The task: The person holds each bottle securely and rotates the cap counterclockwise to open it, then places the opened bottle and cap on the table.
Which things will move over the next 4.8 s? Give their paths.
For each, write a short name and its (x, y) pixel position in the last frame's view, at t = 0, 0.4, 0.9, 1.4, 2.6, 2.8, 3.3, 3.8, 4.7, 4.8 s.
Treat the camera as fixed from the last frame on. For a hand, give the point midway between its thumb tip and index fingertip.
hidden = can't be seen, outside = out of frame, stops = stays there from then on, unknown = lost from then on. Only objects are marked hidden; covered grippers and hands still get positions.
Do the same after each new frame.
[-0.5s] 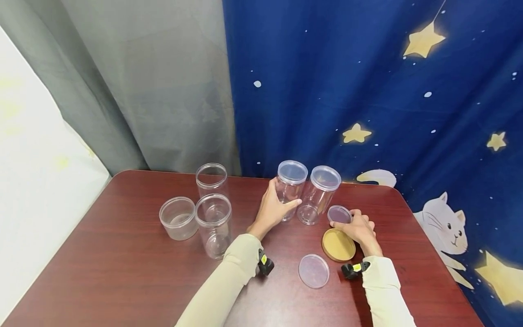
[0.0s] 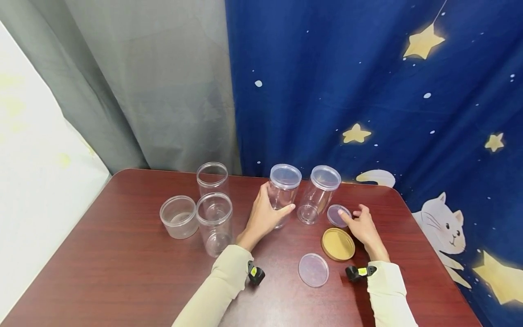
clear plastic jar: (281, 199) (277, 207) (279, 219) (286, 226) (285, 233) (284, 235) (282, 238) (282, 245) (284, 229) (285, 230)
translucent screw lid: (285, 175) (281, 184) (285, 197) (293, 203) (296, 209) (296, 211) (293, 216) (292, 224) (293, 206) (293, 207)
left hand: (278, 194) (275, 202) (276, 213) (282, 221) (288, 226) (287, 230) (285, 235) (284, 240) (281, 222) (281, 223)
right hand: (347, 208) (356, 191) (322, 193) (290, 206) (288, 207) (288, 209) (286, 216) (283, 225) (288, 207) (287, 208)

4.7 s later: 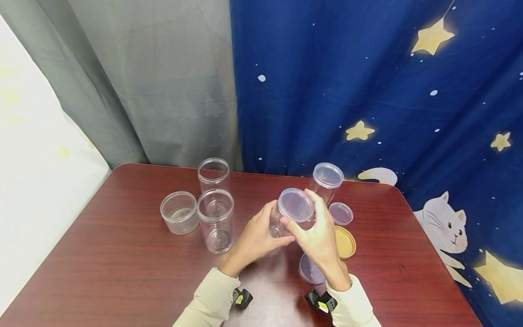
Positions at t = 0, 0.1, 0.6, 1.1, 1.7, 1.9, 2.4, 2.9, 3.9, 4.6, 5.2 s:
clear plastic jar: (286, 227) (286, 228) (286, 228) (285, 230) (284, 234) (284, 236) (285, 239) (285, 242) (288, 230) (286, 232) (287, 240)
translucent screw lid: (296, 204) (296, 205) (296, 206) (294, 208) (294, 212) (293, 214) (296, 216) (294, 221) (297, 209) (296, 210) (297, 219)
left hand: (282, 220) (283, 221) (285, 222) (285, 226) (286, 232) (286, 232) (287, 234) (286, 237) (286, 224) (286, 227) (289, 235)
right hand: (290, 205) (289, 206) (289, 206) (288, 208) (288, 214) (288, 215) (290, 215) (290, 219) (289, 209) (288, 210) (292, 216)

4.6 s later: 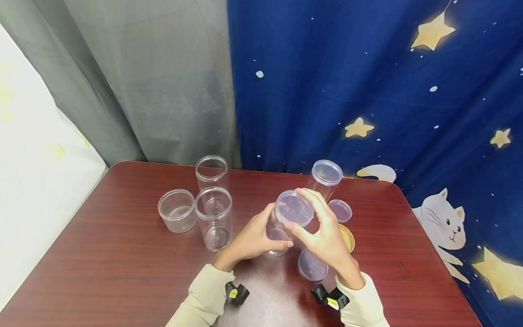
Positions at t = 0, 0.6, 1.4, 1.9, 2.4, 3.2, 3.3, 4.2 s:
clear plastic jar: (284, 230) (286, 238) (284, 224) (287, 227) (286, 228) (283, 230) (282, 230) (267, 208)
translucent screw lid: (294, 208) (296, 217) (292, 202) (297, 206) (297, 206) (297, 210) (300, 208) (309, 203)
left hand: (284, 225) (288, 233) (283, 220) (285, 222) (285, 223) (284, 225) (283, 225) (264, 205)
right hand: (286, 208) (290, 214) (293, 204) (288, 207) (288, 207) (290, 212) (292, 209) (306, 204)

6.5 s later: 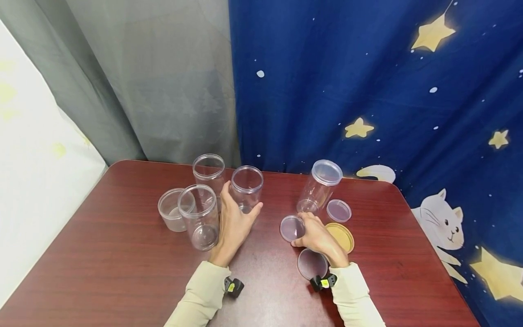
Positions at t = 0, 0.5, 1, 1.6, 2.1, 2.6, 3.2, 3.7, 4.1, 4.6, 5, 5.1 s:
tall clear plastic jar: (316, 193) (316, 193) (316, 193) (316, 193) (316, 193) (316, 193) (318, 190) (317, 191) (315, 183) (307, 188) (296, 209) (294, 212)
translucent screw lid: (327, 172) (327, 172) (327, 172) (327, 172) (327, 172) (327, 172) (327, 171) (327, 170) (326, 160) (318, 160) (311, 180) (308, 183)
left hand: (240, 193) (240, 189) (242, 189) (277, 209) (297, 196) (310, 190) (317, 186) (317, 183) (316, 176) (307, 178) (300, 200) (298, 202)

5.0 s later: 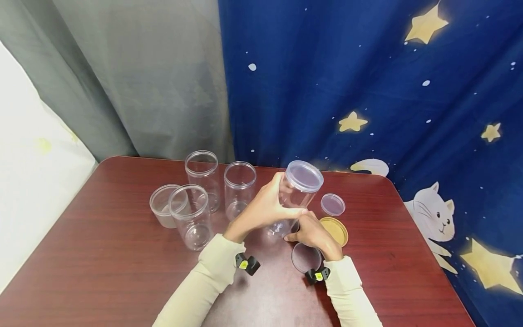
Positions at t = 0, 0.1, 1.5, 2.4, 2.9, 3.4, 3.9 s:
tall clear plastic jar: (289, 204) (287, 208) (267, 218) (272, 221) (273, 222) (272, 225) (270, 229)
translucent screw lid: (304, 175) (301, 178) (275, 192) (278, 197) (280, 198) (279, 202) (277, 206)
left hand: (294, 195) (291, 198) (269, 209) (274, 214) (274, 216) stops
right hand: (282, 227) (282, 227) (288, 208) (276, 199) (273, 200) (273, 203) (273, 205)

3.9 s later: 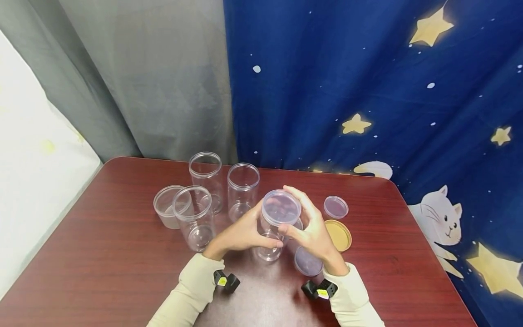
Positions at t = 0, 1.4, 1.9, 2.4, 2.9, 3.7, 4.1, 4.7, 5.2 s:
tall clear plastic jar: (274, 231) (275, 221) (276, 224) (273, 228) (273, 231) (272, 231) (272, 224) (274, 220) (276, 222)

